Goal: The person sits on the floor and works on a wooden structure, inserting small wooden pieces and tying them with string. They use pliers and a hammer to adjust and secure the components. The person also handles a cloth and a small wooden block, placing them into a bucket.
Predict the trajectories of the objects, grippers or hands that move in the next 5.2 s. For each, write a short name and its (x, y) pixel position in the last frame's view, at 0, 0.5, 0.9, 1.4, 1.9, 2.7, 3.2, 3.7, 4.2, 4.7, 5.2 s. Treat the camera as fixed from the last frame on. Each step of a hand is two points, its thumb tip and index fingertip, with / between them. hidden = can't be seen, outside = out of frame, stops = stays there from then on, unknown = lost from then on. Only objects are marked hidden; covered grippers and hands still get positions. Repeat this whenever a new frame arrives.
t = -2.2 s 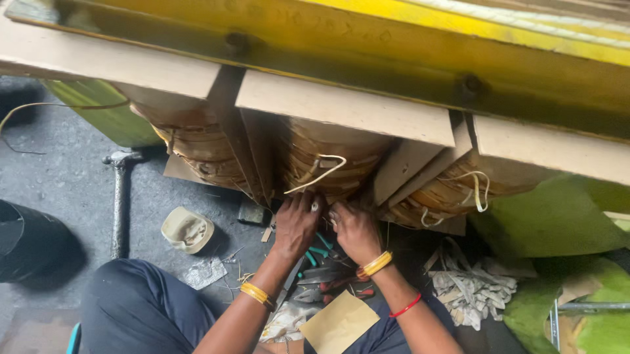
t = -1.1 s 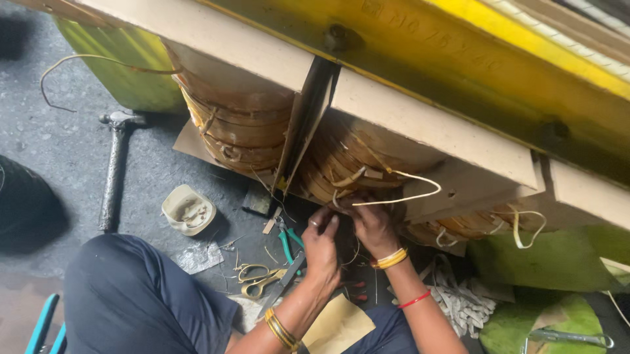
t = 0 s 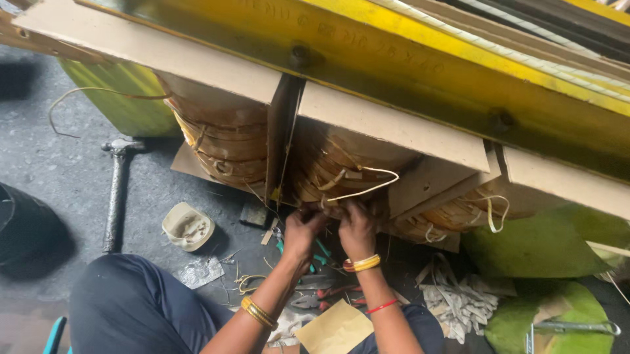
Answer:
left hand: (324, 215)/(324, 208) (325, 209)/(323, 207) (323, 221)/(319, 207) (323, 210)/(319, 215) (326, 207)/(329, 206) (316, 209)/(321, 209) (319, 209)/(321, 202) (311, 206)/(309, 199) (330, 210)/(321, 206) (324, 201)/(312, 193) (322, 205)/(318, 204)
right hand: (343, 209)/(341, 202) (336, 221)/(337, 207) (328, 216)/(324, 209) (337, 223)/(334, 209) (334, 214)/(334, 211) (322, 211)/(317, 212) (326, 208)/(316, 210) (338, 228)/(334, 208) (203, 263)/(207, 236) (195, 251)/(183, 231) (320, 236)/(328, 230)

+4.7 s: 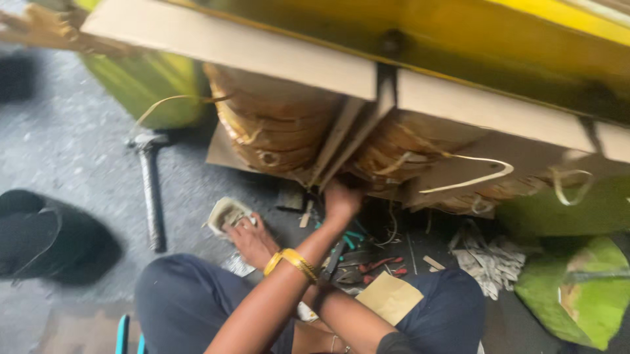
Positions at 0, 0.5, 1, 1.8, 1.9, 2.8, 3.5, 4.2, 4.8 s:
tan paper sheet: (388, 299) (388, 299) (388, 299) (388, 299) (388, 299) (388, 299) (388, 299) (406, 302) (496, 331)
left hand: (366, 184)/(352, 176) (366, 188)/(361, 187) (348, 183)/(350, 179) (376, 192)/(380, 185) (376, 192)/(379, 186) (371, 196)/(372, 188) (367, 194)/(360, 192) (385, 309)/(381, 283) (458, 315)/(456, 301)
right hand: (241, 243)/(227, 225) (374, 220)/(383, 214) (371, 199)/(373, 195) (390, 193)/(387, 182) (390, 192)/(385, 181) (389, 201)/(389, 193) (389, 223)/(396, 210) (422, 286)/(426, 284) (508, 344)/(501, 328)

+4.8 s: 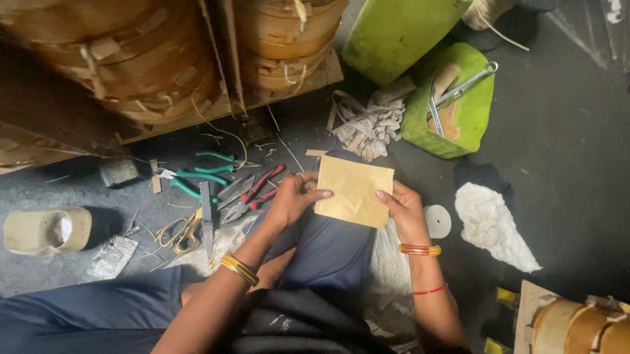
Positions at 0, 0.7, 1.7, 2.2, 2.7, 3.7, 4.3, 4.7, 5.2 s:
tan paper sheet: (353, 191) (350, 210) (354, 212) (351, 213) (355, 210) (219, 236) outside outside (69, 312)
left hand: (328, 193)/(327, 180) (317, 193)/(329, 192) (321, 202)/(329, 197) (324, 203)/(334, 201) (324, 210)/(334, 206) (205, 270)/(208, 262) outside outside (47, 274)/(59, 254)
right hand: (378, 194)/(373, 182) (381, 212)/(371, 208) (374, 215)/(380, 215) (380, 218)/(373, 215) (382, 215)/(370, 214) (298, 181)/(308, 150) (71, 254)/(57, 235) (64, 251)/(22, 242) (114, 268)/(72, 261)

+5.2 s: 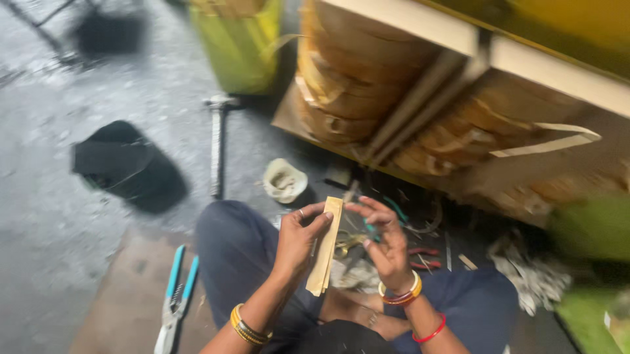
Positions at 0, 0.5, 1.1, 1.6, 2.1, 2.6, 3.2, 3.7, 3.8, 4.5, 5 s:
tan paper sheet: (325, 246) (444, 270) (539, 267) (525, 249) (508, 235) (530, 222) (561, 201) (560, 208) (559, 207) (562, 206) (563, 212)
left hand: (330, 214)/(334, 207) (455, 242)/(458, 233) (550, 220)/(547, 206) (544, 219)/(545, 208) (518, 215)/(513, 206) (536, 204)/(533, 196) (545, 197)/(550, 185) (541, 207)/(544, 196) (539, 207)/(546, 197) (552, 206)/(566, 192) (541, 209)/(555, 198)
right hand: (370, 242)/(368, 222) (486, 265)/(488, 249) (552, 247)/(546, 247) (535, 229)/(531, 223) (511, 218)/(509, 209) (533, 223)/(529, 214) (577, 202)/(578, 199) (577, 214)/(575, 207) (574, 213)/(574, 208) (571, 213)/(574, 207) (573, 216)/(576, 217)

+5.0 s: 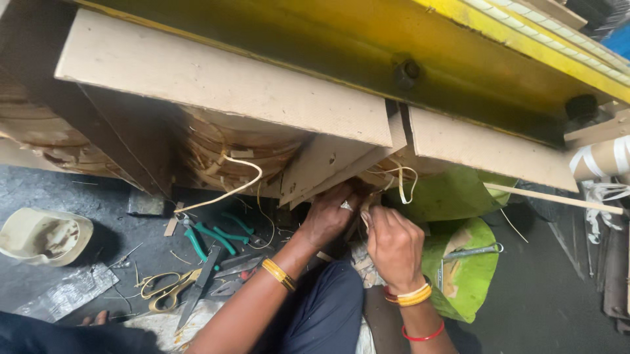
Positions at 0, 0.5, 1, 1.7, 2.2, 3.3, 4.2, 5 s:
tan paper sheet: (367, 209) (381, 205) (376, 199) (384, 208) (366, 213) (380, 199) (393, 208) (382, 195)
left hand: (354, 205)/(363, 192) (356, 196)/(360, 189) (361, 204)/(367, 186) (359, 206)/(367, 188) (353, 210)/(361, 195) (370, 202)/(372, 186) (365, 200)/(369, 186) (364, 193)/(364, 186)
right hand: (370, 216)/(373, 216) (388, 199)/(396, 192) (377, 197)/(380, 189) (380, 215)/(398, 204) (370, 213)/(371, 213) (383, 205)/(379, 193) (382, 213)/(399, 200) (390, 200)/(387, 196)

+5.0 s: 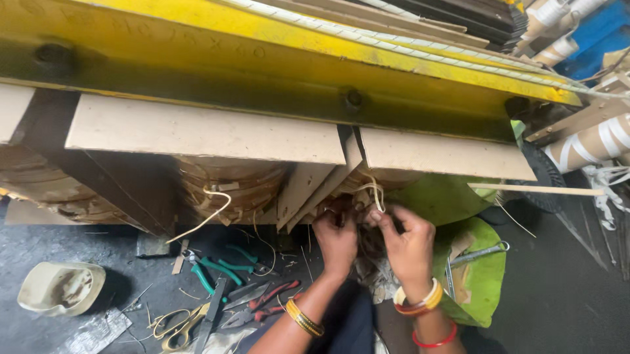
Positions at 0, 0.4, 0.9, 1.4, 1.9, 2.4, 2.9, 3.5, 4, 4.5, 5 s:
tan paper sheet: (366, 210) (363, 206) (369, 210) (371, 208) (386, 211) (362, 215) (360, 208) hidden hidden (376, 212) (375, 213)
left hand: (352, 211)/(351, 205) (354, 213)/(349, 206) (357, 213)/(353, 213) (358, 210)/(359, 201) (354, 213)/(350, 206) (362, 227)/(355, 211) (354, 208)/(347, 204) (359, 231)/(354, 212) (359, 235)/(356, 207) (355, 213)/(352, 208) (358, 215)/(359, 206)
right hand: (370, 214)/(369, 211) (371, 209)/(376, 198) (380, 212)/(379, 198) (382, 214)/(380, 209) (379, 215)/(376, 210) (362, 216)/(365, 216) (364, 208)/(369, 203) (361, 205)/(369, 204) (360, 205)/(365, 202) (378, 216)/(377, 207) (375, 219)/(378, 216)

